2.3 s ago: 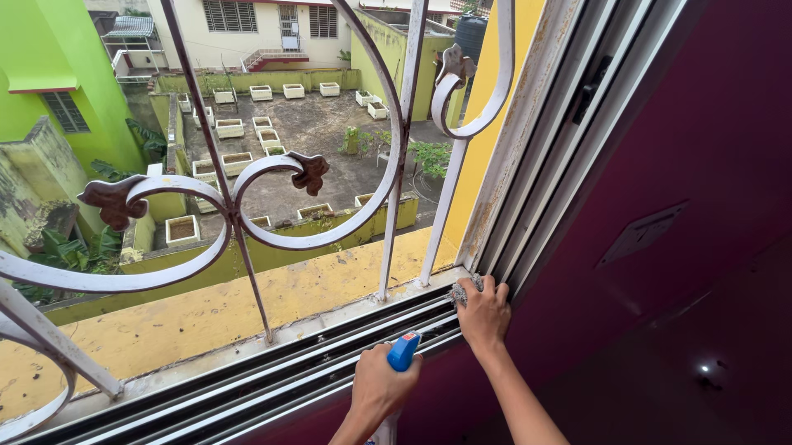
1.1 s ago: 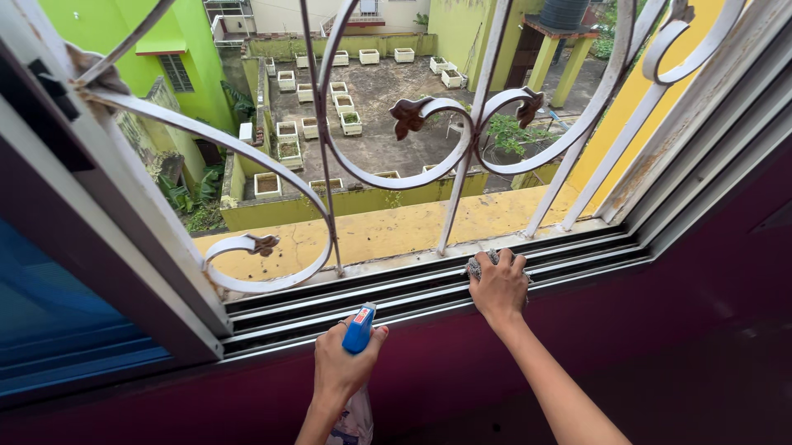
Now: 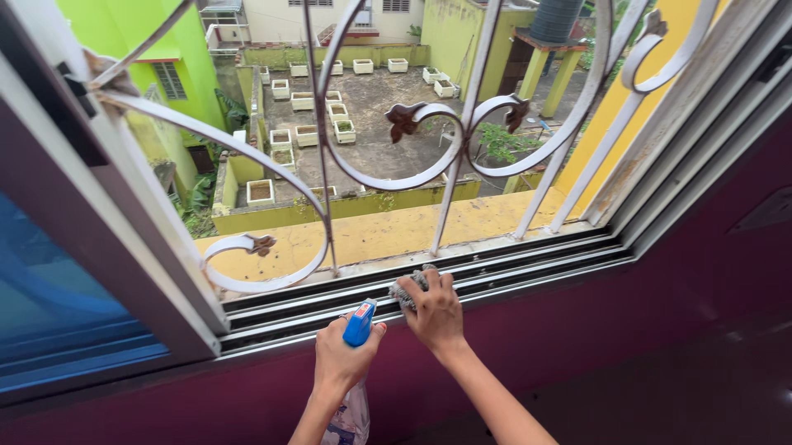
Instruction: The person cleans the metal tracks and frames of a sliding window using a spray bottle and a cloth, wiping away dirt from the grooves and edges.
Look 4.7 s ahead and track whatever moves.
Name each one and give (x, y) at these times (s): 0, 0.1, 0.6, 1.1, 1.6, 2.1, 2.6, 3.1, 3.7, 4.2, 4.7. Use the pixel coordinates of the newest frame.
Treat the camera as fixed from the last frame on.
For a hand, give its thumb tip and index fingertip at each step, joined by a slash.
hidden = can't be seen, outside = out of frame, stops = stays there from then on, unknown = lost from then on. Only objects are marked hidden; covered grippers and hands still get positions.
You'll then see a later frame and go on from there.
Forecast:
clear spray bottle with blue trigger head: (358, 329) (380, 319) (470, 296) (553, 243) (584, 190) (583, 174) (571, 168) (551, 164) stops
gray cleaning cloth: (416, 287) (417, 293) (512, 274) (572, 252) (614, 216) (633, 178) (614, 216) (626, 196) (612, 222) (644, 183) (612, 227)
left hand: (382, 324)/(367, 335) (404, 314)/(390, 319) (500, 300)/(479, 306) (584, 244)/(564, 252) (606, 195)/(577, 203) (600, 180)/(575, 186) (591, 170)/(574, 178) (578, 165)/(554, 179) (566, 162)/(558, 169) stops
right hand: (405, 304)/(402, 280) (408, 313)/(401, 285) (503, 287)/(500, 262) (567, 267)/(564, 243) (600, 231)/(601, 202) (610, 195)/(610, 168) (587, 215)/(586, 210) (611, 209)/(596, 193) (596, 230)/(581, 222) (627, 187)/(612, 175) (595, 232)/(583, 225)

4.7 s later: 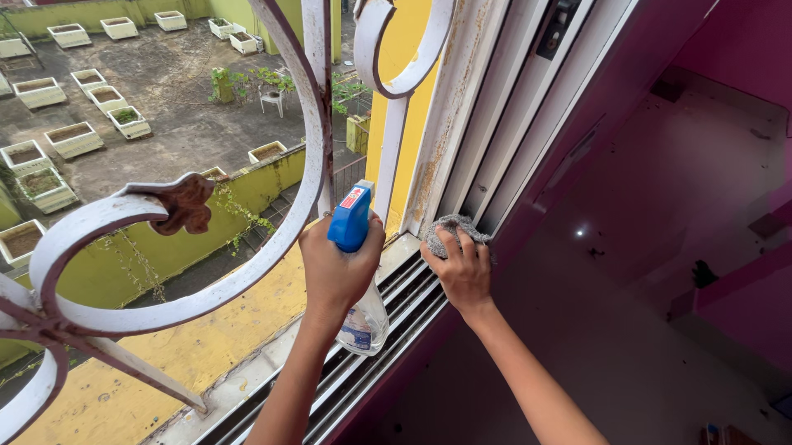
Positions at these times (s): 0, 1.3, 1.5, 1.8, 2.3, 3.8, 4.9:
clear spray bottle with blue trigger head: (349, 222) (367, 236) (363, 237) (366, 239) (364, 242) (385, 235) (361, 236)
gray cleaning cloth: (455, 237) (476, 210) (470, 224) (465, 240) (503, 174) (502, 100) (501, 120)
left hand: (377, 217)/(371, 233) (396, 220)/(389, 222) (391, 223)/(386, 226) (393, 224)/(386, 234) (391, 229)/(386, 237) (420, 226)/(401, 236) (387, 228)/(378, 236)
right hand: (440, 250)/(425, 245) (458, 212)/(442, 208) (452, 226)/(438, 221) (449, 245)/(435, 238) (489, 176)/(463, 165) (489, 122)/(472, 86) (482, 130)/(469, 110)

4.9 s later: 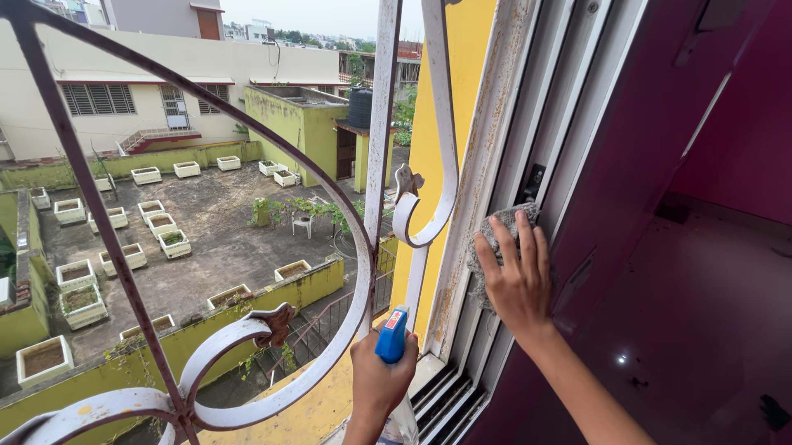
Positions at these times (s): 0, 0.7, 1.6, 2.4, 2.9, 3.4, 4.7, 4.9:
clear spray bottle with blue trigger head: (391, 340) (392, 339) (391, 342) (410, 334) (494, 268) (513, 281) (456, 283) (455, 300)
gray cleaning cloth: (505, 247) (486, 304) (486, 321) (526, 209) (632, 164) (621, 169) (599, 137) (603, 87)
left hand: (413, 334)/(405, 341) (412, 333)/(407, 339) (411, 334)/(403, 353) (438, 329)/(425, 337) (537, 262)/(504, 293) (555, 278)/(516, 309) (489, 282)/(474, 286) (481, 297)/(469, 296)
right hand: (490, 255)/(479, 240) (470, 304)/(462, 295) (471, 324)/(464, 312) (511, 218)/(502, 210) (618, 204)/(625, 140) (600, 202)/(607, 151) (600, 142)/(572, 113) (585, 97)/(590, 52)

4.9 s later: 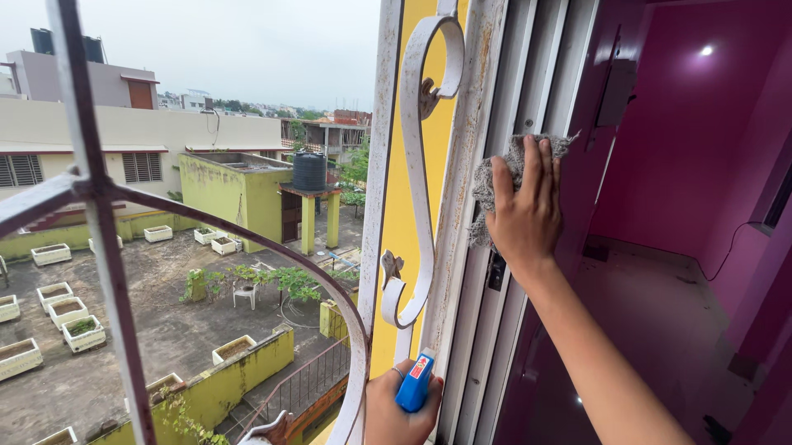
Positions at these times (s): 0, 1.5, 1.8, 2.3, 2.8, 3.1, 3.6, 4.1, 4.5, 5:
clear spray bottle with blue trigger head: (415, 384) (410, 398) (407, 399) (409, 395) (405, 429) outside (482, 434) (443, 396) outside outside
gray cleaning cloth: (512, 183) (519, 150) (506, 184) (487, 262) (484, 290) (488, 327) (562, 189) (564, 96) (551, 172) (528, 283)
left hand: (439, 377)/(427, 378) (422, 392)/(417, 392) (417, 392)/(414, 391) (422, 389)/(415, 391) (421, 417)/(415, 416) outside (516, 407)/(500, 426) (482, 366)/(457, 376) outside outside
right hand: (500, 189)/(498, 158) (502, 162)/(506, 127) (490, 198)/(500, 162) (478, 267)/(483, 244) (480, 289)/(474, 277) (481, 341)/(475, 320) (549, 191)/(597, 140) (555, 108)/(599, 52) (555, 181)/(570, 155) (517, 284)/(533, 265)

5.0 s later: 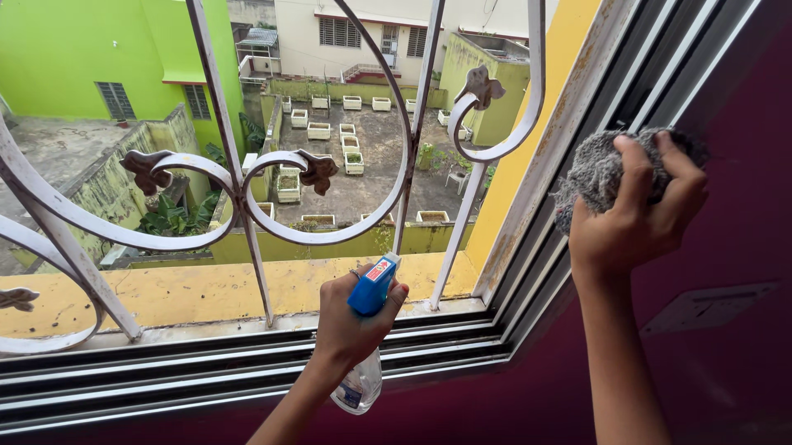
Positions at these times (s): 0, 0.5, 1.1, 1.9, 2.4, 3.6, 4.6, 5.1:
clear spray bottle with blue trigger head: (371, 290) (363, 287) (419, 344) (454, 337) (396, 339) (382, 350) (305, 361) (310, 352)
gray cleaning cloth: (613, 176) (514, 309) (486, 319) (543, 383) (487, 338) (478, 331) (388, 341) (346, 339)
left hand: (404, 287)/(391, 292) (396, 287)/(381, 301) (429, 355)/(418, 349) (466, 348)/(449, 344) (421, 346)/(412, 352) (406, 357)/(386, 369) (328, 369)/(315, 375) (332, 363)/(318, 368)
right hand: (607, 179)/(620, 150) (505, 310)/(516, 285) (478, 307)/(497, 295) (528, 388)/(562, 373) (481, 332)/(494, 304) (479, 330)/(487, 302) (385, 340)/(395, 312) (338, 339)/(350, 309)

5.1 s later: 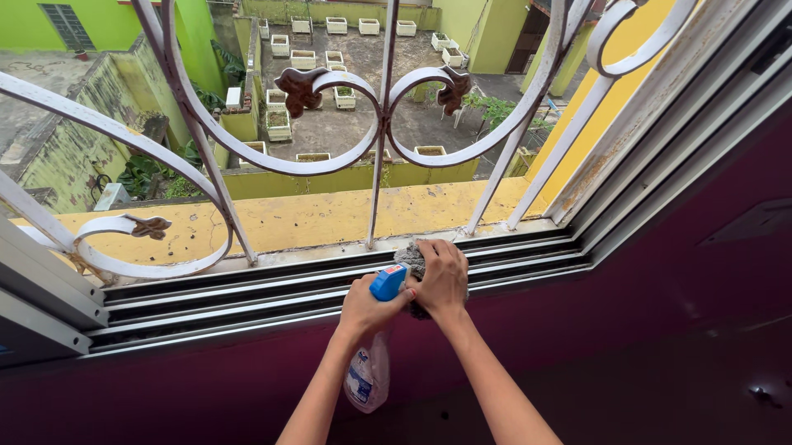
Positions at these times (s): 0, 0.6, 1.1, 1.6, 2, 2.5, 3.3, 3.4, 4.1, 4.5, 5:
clear spray bottle with blue trigger head: (387, 284) (380, 282) (376, 283) (382, 283) (391, 293) (328, 299) (280, 314) (281, 311) (288, 308) (298, 312) (234, 322)
gray cleaning cloth: (420, 271) (507, 257) (545, 246) (491, 263) (460, 267) (432, 270) (321, 291) (332, 290) (484, 263) (440, 272) (317, 296)
left hand: (413, 293)/(396, 299) (413, 287)/(387, 294) (409, 286)/(384, 292) (415, 286)/(394, 298) (414, 300)/(390, 313) (356, 301)/(352, 304) (306, 314)/(293, 323) (308, 311)/(294, 320) (312, 318)/(295, 326) (319, 322)/(303, 332) (264, 322)/(254, 331)
right hand: (410, 271)/(421, 241) (508, 255)/(517, 229) (547, 243)/(559, 219) (488, 260)/(496, 234) (456, 267)/(464, 241) (429, 270)/(436, 243) (317, 297)/(310, 265) (335, 296)/(325, 266) (481, 262)/(489, 233) (440, 271)/(444, 244) (310, 300)/(316, 264)

